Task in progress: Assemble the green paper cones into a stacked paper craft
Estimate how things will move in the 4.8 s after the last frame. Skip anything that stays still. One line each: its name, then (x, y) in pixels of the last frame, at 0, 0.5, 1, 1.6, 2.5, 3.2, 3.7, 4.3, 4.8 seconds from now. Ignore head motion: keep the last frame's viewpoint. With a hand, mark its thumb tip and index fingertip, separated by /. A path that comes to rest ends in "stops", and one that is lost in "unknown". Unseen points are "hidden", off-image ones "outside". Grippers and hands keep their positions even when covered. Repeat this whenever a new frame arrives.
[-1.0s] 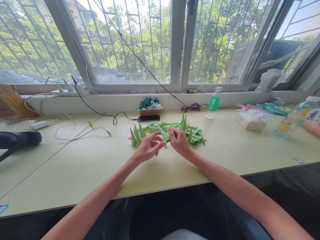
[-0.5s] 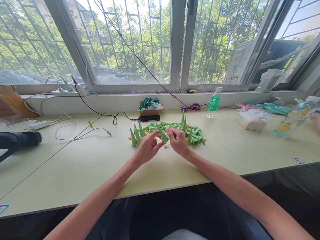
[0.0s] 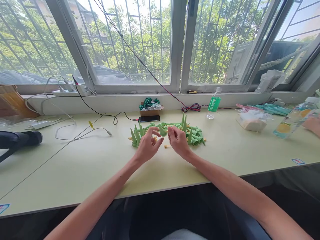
green paper cone: (162, 132) (160, 134) (160, 135) (161, 136) (160, 136) (160, 137) stops
left hand: (164, 139)/(160, 133) (161, 133)/(163, 143) (161, 133)/(163, 143) (163, 134)/(163, 144) (161, 137)/(163, 146) (161, 138)/(164, 146) (162, 137)/(165, 146) (162, 138)/(164, 149) (164, 136)/(165, 146)

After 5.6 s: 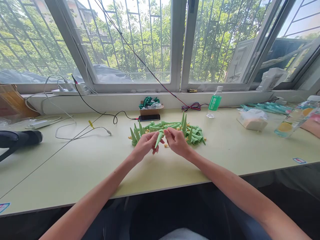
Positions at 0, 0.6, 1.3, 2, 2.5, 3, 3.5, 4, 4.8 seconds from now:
green paper cone: (159, 138) (161, 141) (162, 142) (161, 143) (159, 144) stops
right hand: (164, 131)/(171, 140) (165, 130)/(170, 141) (166, 130)/(171, 140) (165, 131)/(170, 141) (164, 133)/(166, 142) stops

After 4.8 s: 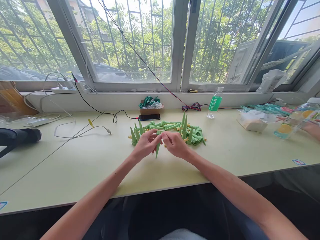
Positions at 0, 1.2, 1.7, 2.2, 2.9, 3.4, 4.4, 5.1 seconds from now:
green paper cone: (158, 145) (157, 145) (157, 145) (157, 145) (156, 142) (157, 140) (159, 135) (160, 135)
left hand: (165, 136)/(161, 138) (165, 137)/(162, 137) (165, 138)/(162, 137) (165, 137)/(162, 136) (165, 136)/(162, 133) (164, 136)/(161, 134) (165, 138)/(161, 130) (155, 127)/(155, 137)

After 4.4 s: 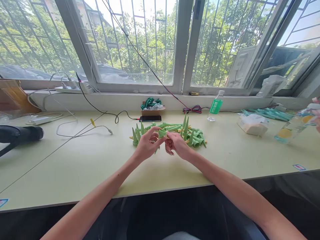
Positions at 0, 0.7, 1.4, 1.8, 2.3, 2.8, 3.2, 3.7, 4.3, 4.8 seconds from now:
green paper cone: (161, 137) (161, 137) (165, 138) (167, 139) (167, 137) (164, 134) (162, 135) (163, 134) (161, 139) (159, 141)
left hand: (167, 139)/(162, 132) (157, 128)/(157, 138) (164, 134)/(167, 134) (167, 140)/(168, 133) (168, 140)/(166, 129) (170, 140)/(166, 132) (170, 142)/(166, 136) (169, 142)/(168, 132) (163, 133)/(163, 140) (159, 128)/(167, 139)

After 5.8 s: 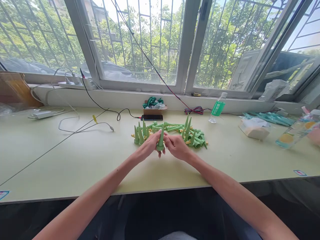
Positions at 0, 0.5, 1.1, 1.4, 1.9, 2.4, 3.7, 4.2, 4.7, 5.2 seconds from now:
green paper cone: (161, 142) (161, 143) (161, 141) (161, 141) (160, 141) (160, 143) (162, 141) (165, 138) (165, 138) (166, 136)
left hand: (164, 130)/(171, 137) (164, 131)/(172, 137) (163, 130)/(170, 141) (163, 130)/(170, 140) (164, 134)/(172, 137) (164, 134)/(171, 135) (168, 142)/(167, 134) (171, 141)/(168, 132) (172, 143)/(167, 131) (171, 140)/(167, 142)
right hand: (164, 137)/(166, 149) (163, 137)/(166, 151) (165, 137)/(166, 145) (164, 137)/(164, 145) (164, 137)/(166, 148) (162, 138)/(165, 151) (165, 134)/(167, 144) (169, 131)/(170, 142) stops

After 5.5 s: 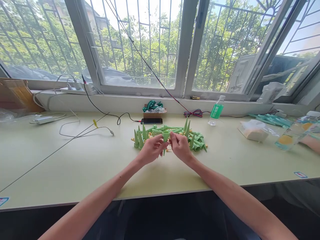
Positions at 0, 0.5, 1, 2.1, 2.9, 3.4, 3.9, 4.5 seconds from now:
left hand: (171, 144)/(164, 147) (170, 143)/(165, 147) (164, 134)/(165, 150) (163, 134)/(167, 146) (168, 138)/(168, 133) (169, 142)/(164, 145) (170, 144)/(166, 144) (168, 142)/(163, 144)

